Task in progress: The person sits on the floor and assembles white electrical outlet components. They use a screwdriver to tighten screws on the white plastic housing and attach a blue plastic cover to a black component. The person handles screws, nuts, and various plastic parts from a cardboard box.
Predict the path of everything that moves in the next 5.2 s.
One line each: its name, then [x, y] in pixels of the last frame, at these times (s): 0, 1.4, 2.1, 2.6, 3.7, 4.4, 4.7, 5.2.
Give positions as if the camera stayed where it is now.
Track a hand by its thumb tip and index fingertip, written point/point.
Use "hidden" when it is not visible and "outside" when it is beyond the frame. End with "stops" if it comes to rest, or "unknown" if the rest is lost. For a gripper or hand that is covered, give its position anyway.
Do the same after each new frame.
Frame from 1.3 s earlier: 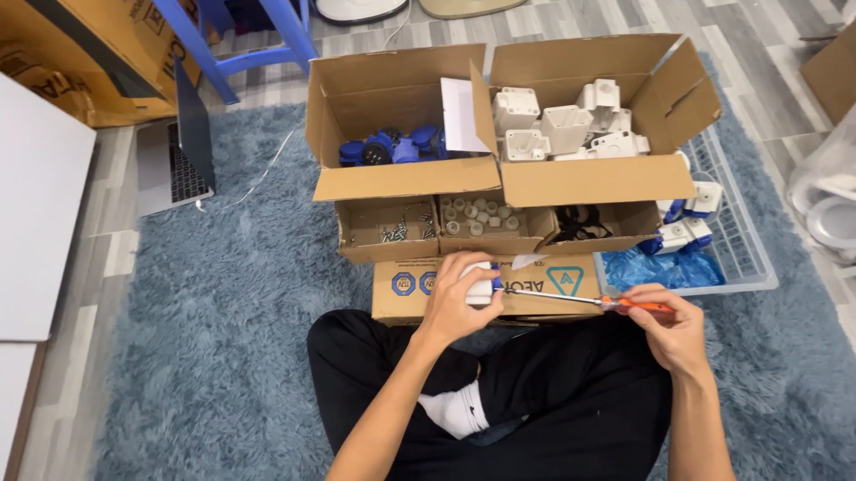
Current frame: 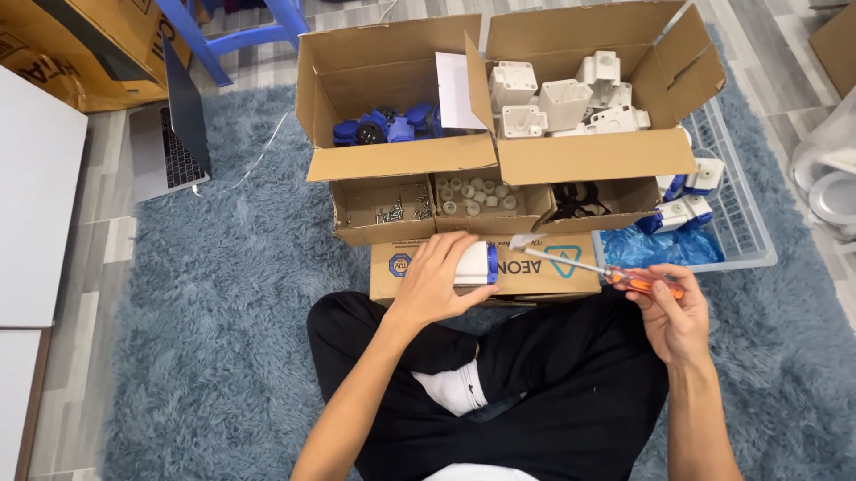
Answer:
orange-handled screwdriver: [605, 271] [592, 289] [589, 293] [588, 288] [593, 278] stops
white plastic outlet housing: [469, 263] [467, 266] [462, 263] [477, 252] [470, 243] stops
blue socket cover with black core: [492, 263] [490, 265] [484, 264] [501, 250] [496, 239] stops
left hand: [495, 289]/[476, 238] [484, 281]/[492, 264] [479, 279]/[488, 262] [493, 269]/[502, 253] [487, 258]/[496, 245] stops
right hand: [655, 283]/[652, 272] [649, 295]/[642, 286] [631, 309]/[629, 298] [630, 275]/[619, 275] [629, 289]/[636, 269] [627, 287]/[633, 265] [631, 273]/[628, 267] [631, 259]/[617, 265]

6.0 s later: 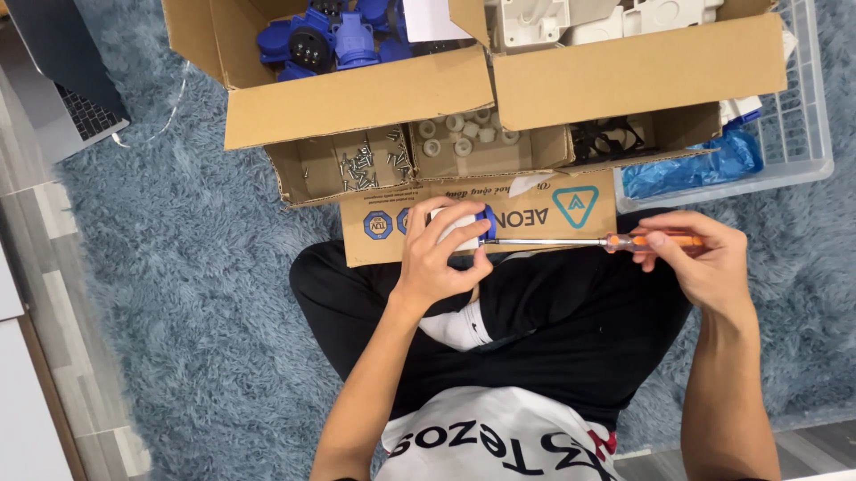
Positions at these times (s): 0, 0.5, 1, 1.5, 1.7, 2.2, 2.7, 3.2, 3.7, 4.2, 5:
orange-handled screwdriver: [602, 242] [599, 241] [600, 239] [601, 240] [600, 240] [609, 245] [622, 246] [629, 237] [628, 228] [625, 234] [605, 241]
left hand: [478, 242]/[488, 227] [476, 242]/[489, 227] [476, 242]/[487, 228] [477, 241]/[487, 229] [478, 241]/[488, 229] [481, 240]/[487, 229] [483, 236]/[488, 238] [359, 179]/[345, 193] [487, 252]/[463, 208] [490, 254]/[471, 213] [478, 242]/[475, 232]
right hand: [648, 235]/[644, 224] [653, 223]/[634, 221] [640, 254]/[649, 224] [644, 257]/[656, 232] [646, 240]/[640, 224] [651, 264]/[659, 248] [662, 267]/[672, 251] [689, 269]/[692, 255] [710, 235]/[703, 222] [710, 230]/[699, 224] [681, 239]/[676, 231]

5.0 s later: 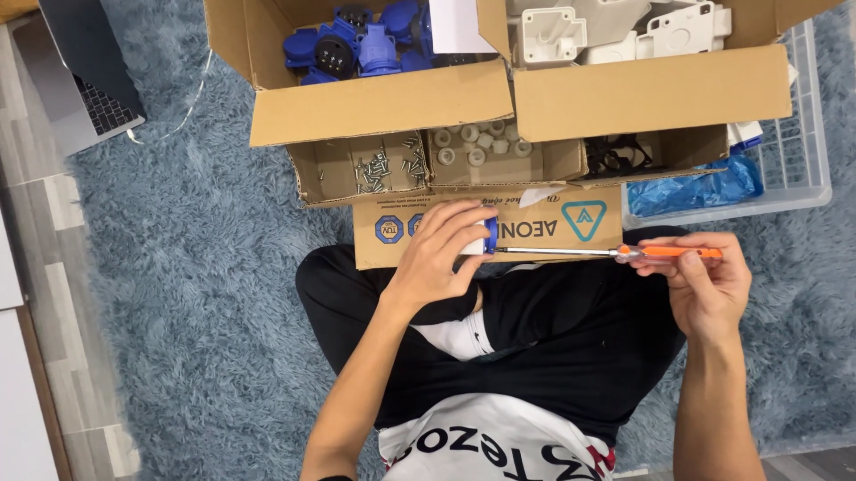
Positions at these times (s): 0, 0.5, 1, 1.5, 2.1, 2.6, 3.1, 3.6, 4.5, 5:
orange-handled screwdriver: [613, 253] [607, 249] [605, 251] [600, 261] stops
left hand: [490, 248]/[489, 238] [488, 245]/[491, 236] [484, 245]/[499, 235] stops
right hand: [688, 254]/[683, 245] [678, 252]/[674, 244] [676, 246]/[668, 241] [661, 243]/[652, 272] [642, 266]/[635, 252] [647, 269]/[640, 238] [642, 275]/[652, 253] [640, 256]/[634, 248] [635, 270]/[641, 252] [636, 263]/[635, 250]

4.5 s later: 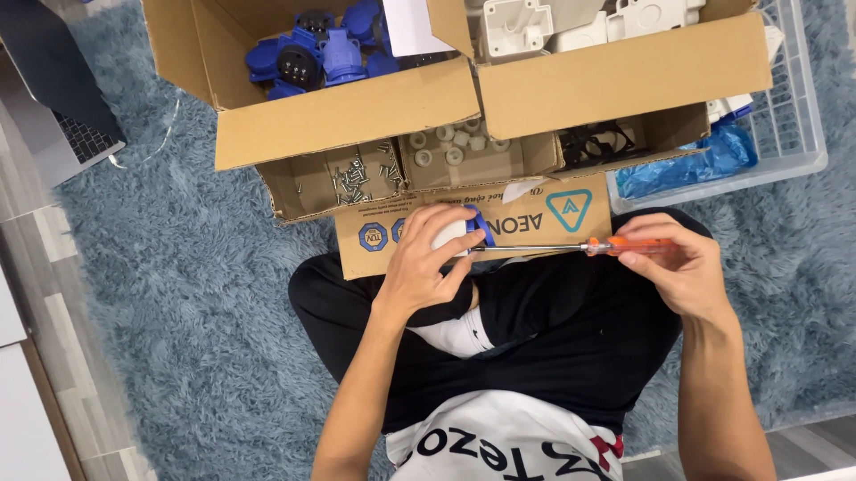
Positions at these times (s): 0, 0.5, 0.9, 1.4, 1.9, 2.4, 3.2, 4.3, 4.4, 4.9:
orange-handled screwdriver: [582, 247] [582, 248] [583, 246] [586, 244] [585, 245] [586, 245] [590, 243] [628, 233] [623, 224] [586, 224]
blue socket cover with black core: [479, 227] [479, 227] [480, 227] [479, 227] [480, 227] [479, 228] [478, 230] [467, 242] [467, 242] [475, 241]
left hand: [470, 248]/[481, 236] [471, 249]/[481, 235] [470, 249]/[481, 237] [469, 250]/[480, 236] [468, 248]/[481, 235] [468, 246]/[481, 235] [469, 245]/[479, 236] [362, 200]/[350, 201] [364, 197]/[342, 214] [476, 256]/[477, 205]
right hand: [623, 260]/[628, 241] [624, 252]/[622, 239] [629, 240]/[618, 230] [622, 258]/[631, 236] [626, 249]/[627, 234] [630, 239]/[625, 231] [638, 253]/[642, 239] [675, 249]/[683, 238] [666, 244]/[678, 227] [623, 244]/[633, 218]

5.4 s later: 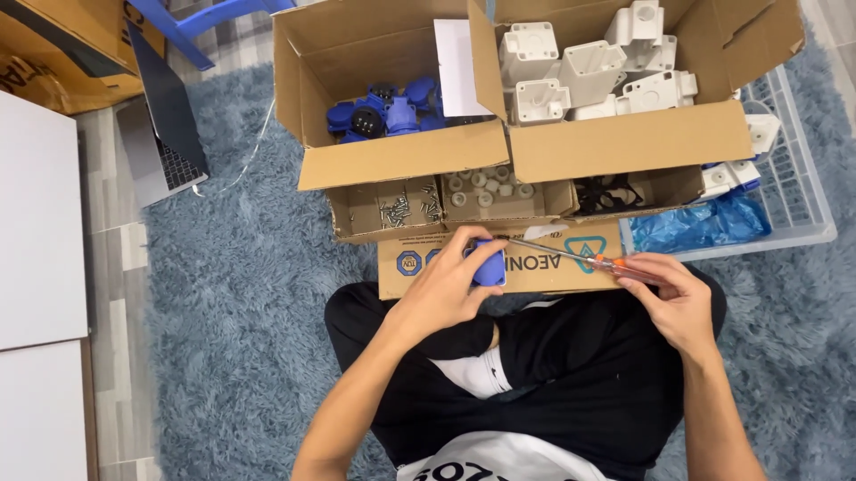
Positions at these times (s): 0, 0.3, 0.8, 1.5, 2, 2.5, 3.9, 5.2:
orange-handled screwdriver: [591, 262] [571, 260] [554, 262] [554, 262] [554, 262] [554, 262] [554, 262] [568, 266]
blue socket cover with black core: [488, 266] [484, 266] [488, 296] [449, 318] [352, 313] [364, 312] [364, 351] [445, 353]
black rubber gasket: hidden hidden [496, 295] [471, 313] [496, 221] [352, 221] [359, 213] hidden
left hand: [500, 292]/[503, 243] [498, 292]/[494, 255] [503, 337]/[494, 286] [473, 347]/[445, 309] [357, 329]/[344, 295] [344, 318]/[360, 290] [349, 348]/[370, 333] [422, 342]/[450, 331]
right hand: [621, 283]/[627, 264] [590, 274]/[598, 259] [551, 297]/[549, 282] [486, 299]/[474, 293] [460, 216]/[455, 213] [484, 255]/[483, 242] [367, 207]/[365, 203] [563, 261]/[541, 251]

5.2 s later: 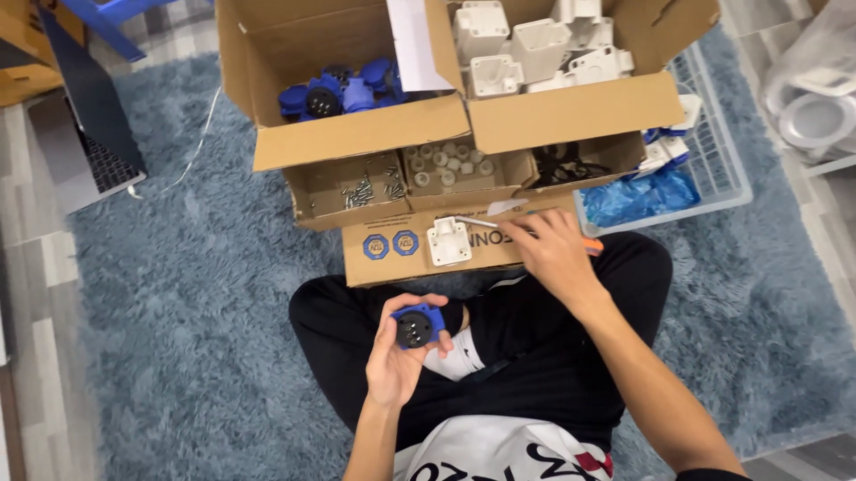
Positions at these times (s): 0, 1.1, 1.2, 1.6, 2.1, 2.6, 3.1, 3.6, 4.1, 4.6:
orange-handled screwdriver: [527, 234] [523, 318] [524, 315] [498, 330] [504, 326] [498, 325] [509, 315] [505, 330] [490, 338] [494, 333]
blue socket cover with black core: [416, 326] [426, 313] [427, 314] [425, 310] [422, 309] [409, 307] stops
left hand: [391, 318]/[419, 305] [405, 304]/[435, 294] [407, 299]/[437, 299] [412, 292]/[439, 295] [409, 289]/[433, 294] [391, 285]/[418, 290] [407, 284]/[427, 297] [404, 288]/[428, 293] [402, 295]/[426, 297] [392, 288]/[422, 295]
right hand: [522, 232]/[501, 224] [519, 317]/[497, 322] [517, 316]/[495, 315] [503, 334]/[474, 327] [499, 328]/[473, 322] [494, 327]/[464, 316] [491, 319]/[463, 313] [494, 332]/[460, 322] [476, 344]/[447, 327] [486, 333]/[449, 326]

